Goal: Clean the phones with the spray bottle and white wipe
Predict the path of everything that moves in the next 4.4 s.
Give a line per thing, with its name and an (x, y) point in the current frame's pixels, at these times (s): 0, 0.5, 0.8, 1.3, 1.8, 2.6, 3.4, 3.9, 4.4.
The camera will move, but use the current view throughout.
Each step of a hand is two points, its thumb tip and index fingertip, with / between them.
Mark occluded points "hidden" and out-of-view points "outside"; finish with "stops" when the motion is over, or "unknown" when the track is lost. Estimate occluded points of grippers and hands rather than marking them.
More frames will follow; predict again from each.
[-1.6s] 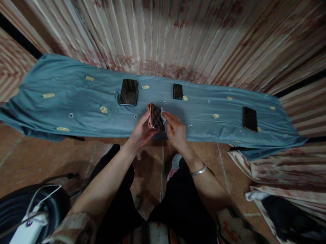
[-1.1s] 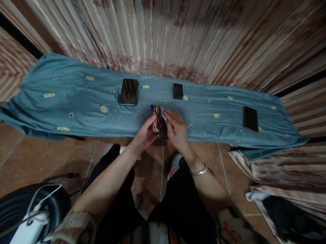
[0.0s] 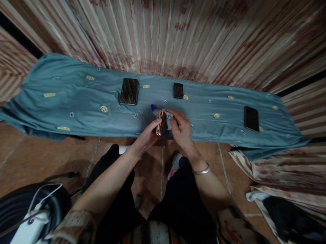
flip phone with checkered rose-gold case: (162, 124) (165, 129) (162, 125) (163, 124) (161, 119) (159, 111) (151, 107) (149, 108) (150, 110)
white wipe: (169, 119) (175, 118) (174, 119) (170, 118) (170, 115) (166, 112) (160, 122) (157, 115) (157, 118)
left hand: (163, 117)/(166, 121) (165, 120)/(168, 125) (159, 116)/(163, 121) (165, 117)/(167, 123) (160, 111)/(164, 116) (158, 105)/(163, 110) (149, 99)/(152, 103) (149, 102)/(151, 104) (147, 104)/(153, 107)
right hand: (171, 118)/(163, 112) (176, 116)/(168, 115) (177, 117)/(169, 115) (172, 117)/(164, 111) (169, 111)/(163, 112) (167, 113)/(161, 106) (163, 120)/(156, 114) (161, 119)/(153, 111) (161, 120)/(153, 112)

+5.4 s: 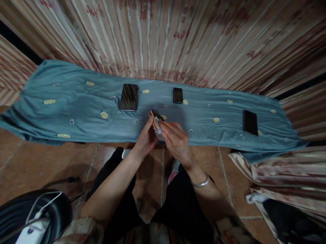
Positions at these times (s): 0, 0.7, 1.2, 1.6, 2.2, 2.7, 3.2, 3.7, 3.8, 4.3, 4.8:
left hand: (153, 114)/(157, 119) (152, 113)/(158, 117) (159, 119)/(156, 117) (162, 120)/(157, 118) (162, 122)/(156, 116) (159, 119)/(157, 120) (155, 114)/(161, 121) (155, 115)/(160, 120) (156, 115)/(161, 120) (151, 113)/(160, 118) (151, 113)/(156, 114)
right hand: (162, 131)/(153, 123) (163, 131)/(155, 124) (164, 129)/(157, 123) (164, 129)/(158, 124) (164, 129)/(159, 125) (161, 130)/(157, 123) (161, 131)/(157, 123) (160, 130)/(157, 123) (160, 129)/(158, 123) (162, 129)/(161, 123) (164, 126)/(162, 122)

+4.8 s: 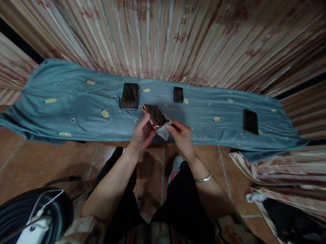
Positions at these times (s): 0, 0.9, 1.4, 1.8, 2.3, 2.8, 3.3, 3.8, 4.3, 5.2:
flip phone with checkered rose-gold case: (154, 116) (171, 124) (166, 128) (167, 128) (162, 129) (162, 124) (166, 125) (164, 126) (164, 128) (162, 130)
white wipe: (164, 129) (176, 118) (172, 124) (173, 123) (171, 129) (170, 124) (177, 133) (177, 133) (172, 129) (163, 122)
left hand: (152, 111)/(157, 113) (174, 137)/(169, 116) (171, 134)/(164, 116) (173, 138)/(167, 121) (170, 134)/(164, 119) (167, 131)/(159, 116) (154, 115)/(159, 119) (156, 117)/(168, 121) (156, 121)/(166, 120) (160, 123)/(165, 122)
right hand: (164, 125)/(163, 121) (175, 118)/(170, 117) (174, 123)/(168, 119) (174, 121)/(168, 120) (171, 126)/(167, 121) (167, 125)/(167, 119) (177, 120)/(174, 118) (174, 121)/(171, 116) (173, 123)/(167, 117) (167, 127)/(159, 119)

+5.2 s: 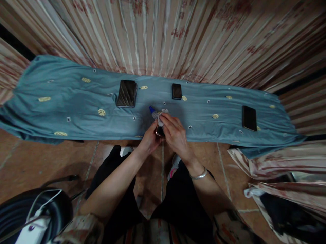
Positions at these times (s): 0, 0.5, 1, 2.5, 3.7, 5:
flip phone with checkered rose-gold case: (160, 128) (158, 125) (156, 123) (154, 121) (163, 129) (169, 138)
white wipe: (161, 120) (159, 120) (154, 123) (157, 122) hidden hidden
left hand: (158, 121)/(163, 119) (155, 118)/(161, 116) (150, 119)/(155, 118) (148, 116)/(157, 114) (155, 128)/(160, 123) (158, 132)/(173, 134)
right hand: (165, 124)/(157, 116) (162, 126)/(153, 121) (157, 132)/(148, 126) (157, 131)/(152, 121) (179, 113)/(171, 112) (175, 117)/(171, 119)

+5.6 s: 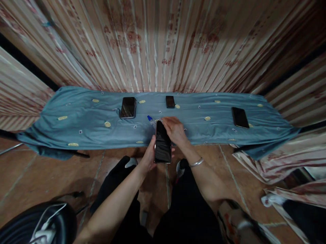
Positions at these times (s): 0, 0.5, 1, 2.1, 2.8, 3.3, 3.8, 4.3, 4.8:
flip phone with checkered rose-gold case: (163, 142) (159, 145) (158, 146) (157, 141) (157, 143) (156, 141) (156, 142) (158, 145) (156, 142)
white wipe: (157, 122) (154, 124) (154, 126) (158, 125) (155, 126) (152, 128) (152, 129) (157, 126) (154, 132)
left hand: (155, 136)/(169, 136) (153, 136)/(164, 133) (153, 137)/(162, 134) (150, 136)/(164, 135) (151, 136)/(161, 132) (149, 134)/(158, 130) (149, 134)/(158, 131) (152, 137)/(162, 133) (148, 135)/(159, 132)
right hand: (162, 122)/(158, 121) (158, 131)/(148, 125) (156, 133)/(147, 129) (162, 130)/(154, 126) (158, 134)/(149, 130) (157, 136)/(146, 134) (158, 138)/(146, 133) (158, 133)/(151, 130) (158, 137)/(147, 135)

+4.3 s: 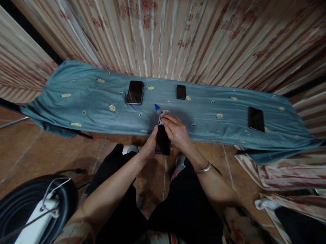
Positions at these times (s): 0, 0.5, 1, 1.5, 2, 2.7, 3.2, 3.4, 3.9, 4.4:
flip phone with checkered rose-gold case: (162, 136) (161, 134) (162, 136) (163, 136) (163, 137) (161, 133) (161, 132) (160, 130) stops
white wipe: (164, 117) (160, 122) (162, 121) (164, 121) (164, 118) (162, 120) (165, 119) (163, 119) (164, 119) (168, 118)
left hand: (157, 127)/(168, 125) (153, 125)/(165, 123) (156, 126)/(167, 123) (157, 125)/(169, 123) (158, 125)/(171, 127) (156, 124)/(167, 123) (156, 124)/(168, 125) (154, 123)/(166, 122) stops
right hand: (164, 124)/(156, 120) (163, 129)/(152, 125) (163, 125)/(158, 121) (164, 124)/(158, 119) (167, 122)/(159, 117) (165, 124)/(157, 118) (167, 122)/(160, 117) (165, 124)/(157, 118) (166, 123)/(159, 118) (170, 121)/(163, 116)

